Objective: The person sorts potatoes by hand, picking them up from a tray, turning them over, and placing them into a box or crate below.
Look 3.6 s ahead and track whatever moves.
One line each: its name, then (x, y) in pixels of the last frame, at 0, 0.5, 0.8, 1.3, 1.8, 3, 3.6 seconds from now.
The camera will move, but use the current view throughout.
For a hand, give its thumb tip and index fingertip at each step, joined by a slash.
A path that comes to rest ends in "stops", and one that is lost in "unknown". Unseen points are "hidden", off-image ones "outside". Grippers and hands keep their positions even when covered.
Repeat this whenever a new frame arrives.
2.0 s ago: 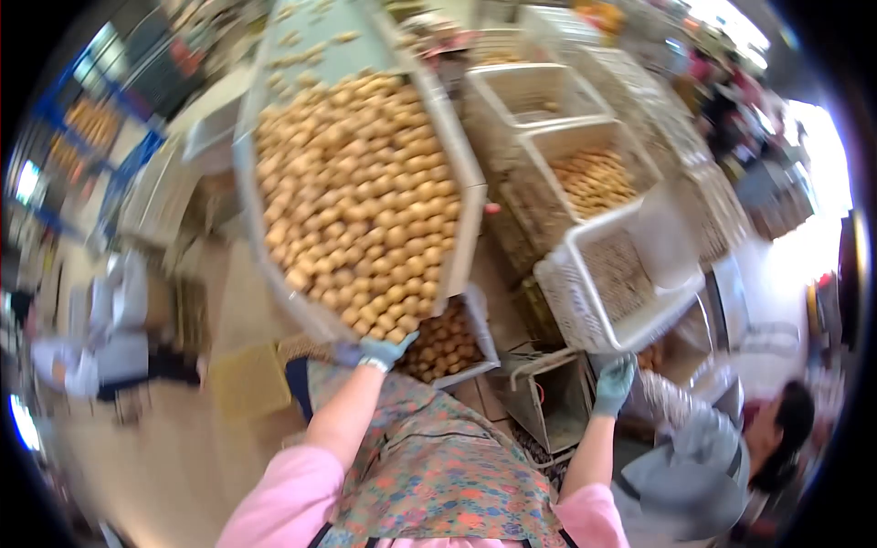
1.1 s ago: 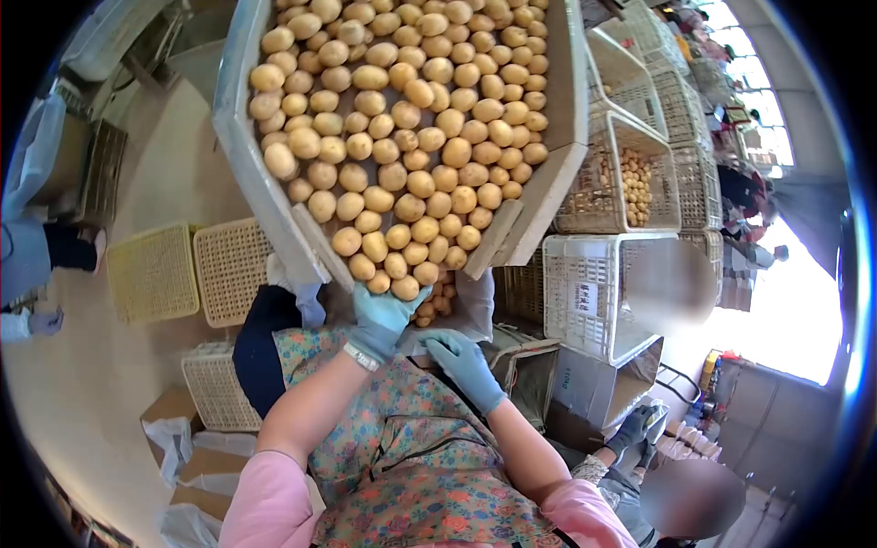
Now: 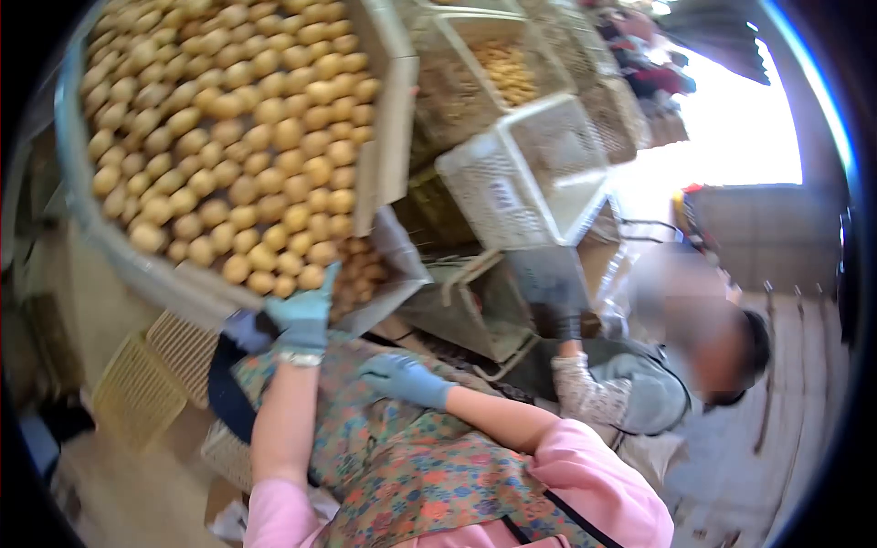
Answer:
left hand: (259, 275)/(283, 245) (255, 274)/(281, 242) (256, 268)/(284, 236) (274, 282)/(279, 264) (269, 293)/(282, 273) (270, 281)/(270, 253) (255, 278)/(275, 252)
right hand: (369, 390)/(361, 374) (362, 385)/(357, 375) (364, 385)/(357, 376) (336, 317)/(329, 310) (290, 260)/(277, 238) (245, 195)/(232, 185) (206, 196)/(205, 190)

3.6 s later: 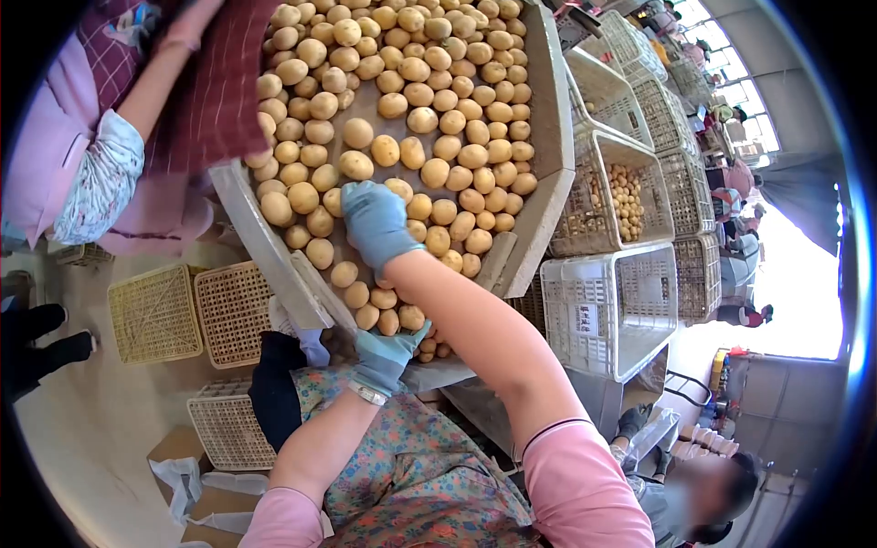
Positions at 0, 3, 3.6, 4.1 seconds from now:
left hand: (360, 302)/(386, 287) (376, 307)/(405, 290) (356, 318)/(380, 303) (355, 310)/(388, 292)
right hand: (353, 207)/(353, 200) (479, 420)/(486, 405) (409, 278)/(412, 247) (394, 287)/(384, 269)

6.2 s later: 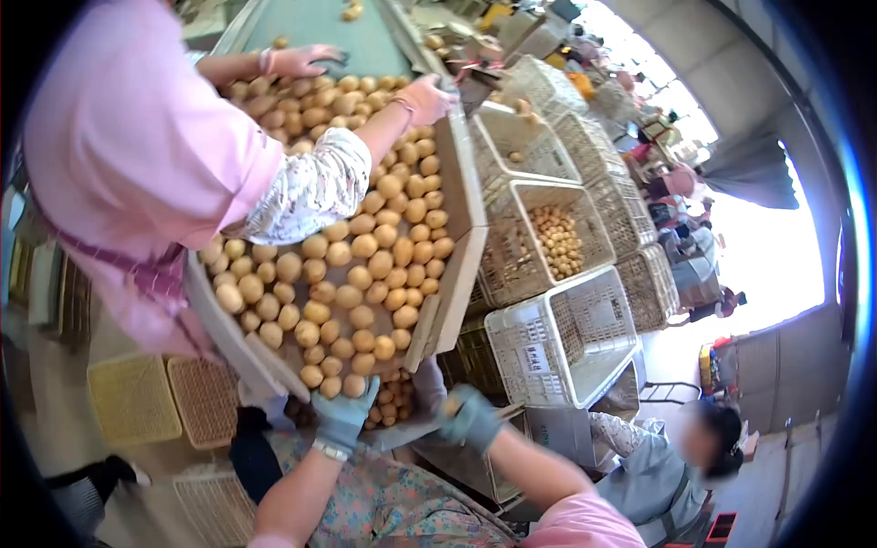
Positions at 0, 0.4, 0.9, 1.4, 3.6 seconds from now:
right hand: (443, 403)/(442, 406) (418, 355)/(410, 349) (343, 369)/(334, 345) (302, 306)/(315, 279) (304, 350)/(318, 315)

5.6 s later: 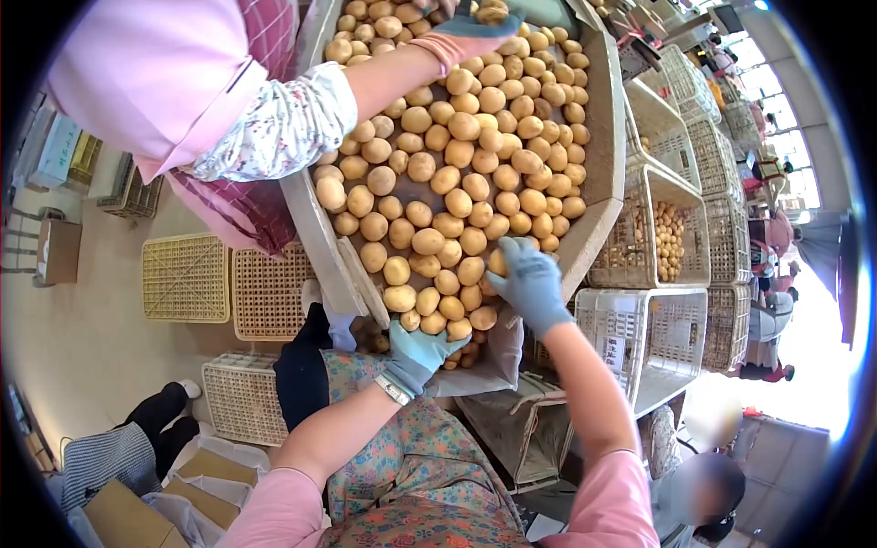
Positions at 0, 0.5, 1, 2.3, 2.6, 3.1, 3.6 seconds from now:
left hand: (440, 324)/(440, 292) (444, 330)/(438, 306) (438, 331)/(429, 306) (416, 312)/(433, 291) (415, 308)/(433, 290) (404, 302)/(430, 290) (395, 310)/(407, 302)
right hand: (497, 263)/(516, 240) (376, 269)/(362, 238) (365, 236)/(385, 215) (454, 195)/(459, 177) (547, 199)/(540, 198) (448, 205)/(430, 182) (521, 272)/(522, 254)

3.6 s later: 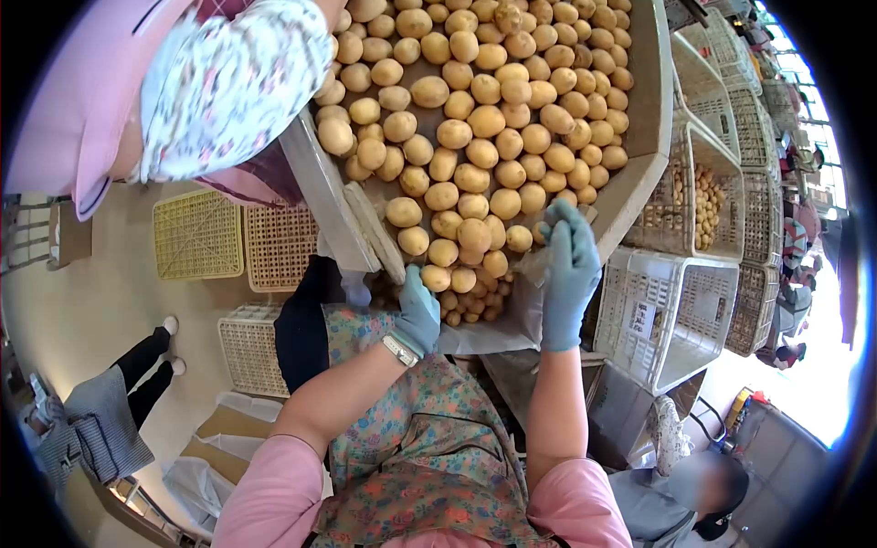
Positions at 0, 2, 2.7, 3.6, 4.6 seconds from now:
round yellow potato with a blemish: hidden (449, 274) (456, 281) (467, 314) (490, 343)
left hand: (412, 262)/(426, 252) (441, 275)/(461, 250) (424, 268)/(450, 263) (439, 273)/(460, 257) (418, 261)/(450, 251)
right hand: (555, 230)/(557, 208) (479, 270)/(482, 236) (477, 277)/(454, 258) (495, 300)/(463, 281) (505, 327)/(492, 323)

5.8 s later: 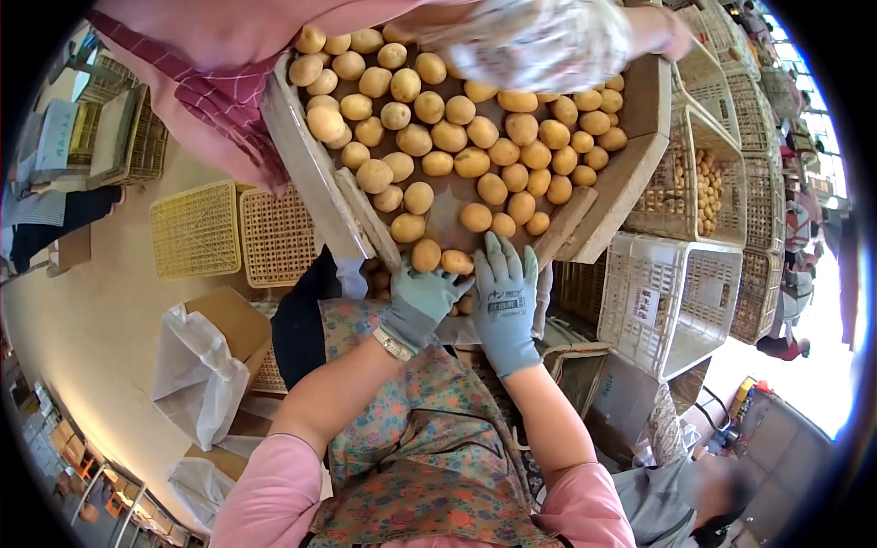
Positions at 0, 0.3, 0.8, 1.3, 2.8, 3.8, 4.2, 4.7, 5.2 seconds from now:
large yellow potato: hidden hidden hidden hidden hidden hidden hidden (506, 187) (500, 296)
left hand: (414, 259)/(445, 246) (408, 250)/(445, 233) (410, 247)/(447, 229) (416, 254)/(439, 240) (422, 264)/(446, 245) (416, 252)/(443, 245) (440, 268)/(449, 250) (431, 252)/(460, 239) (430, 273)/(439, 256)
right hand: (471, 276)/(475, 239) (421, 253)/(413, 217) (493, 229)/(515, 202) (467, 243)/(457, 208) (416, 273)/(419, 236) (448, 297)/(460, 242) (450, 246)/(439, 216) (497, 200)/(518, 166) (545, 296)/(518, 249)

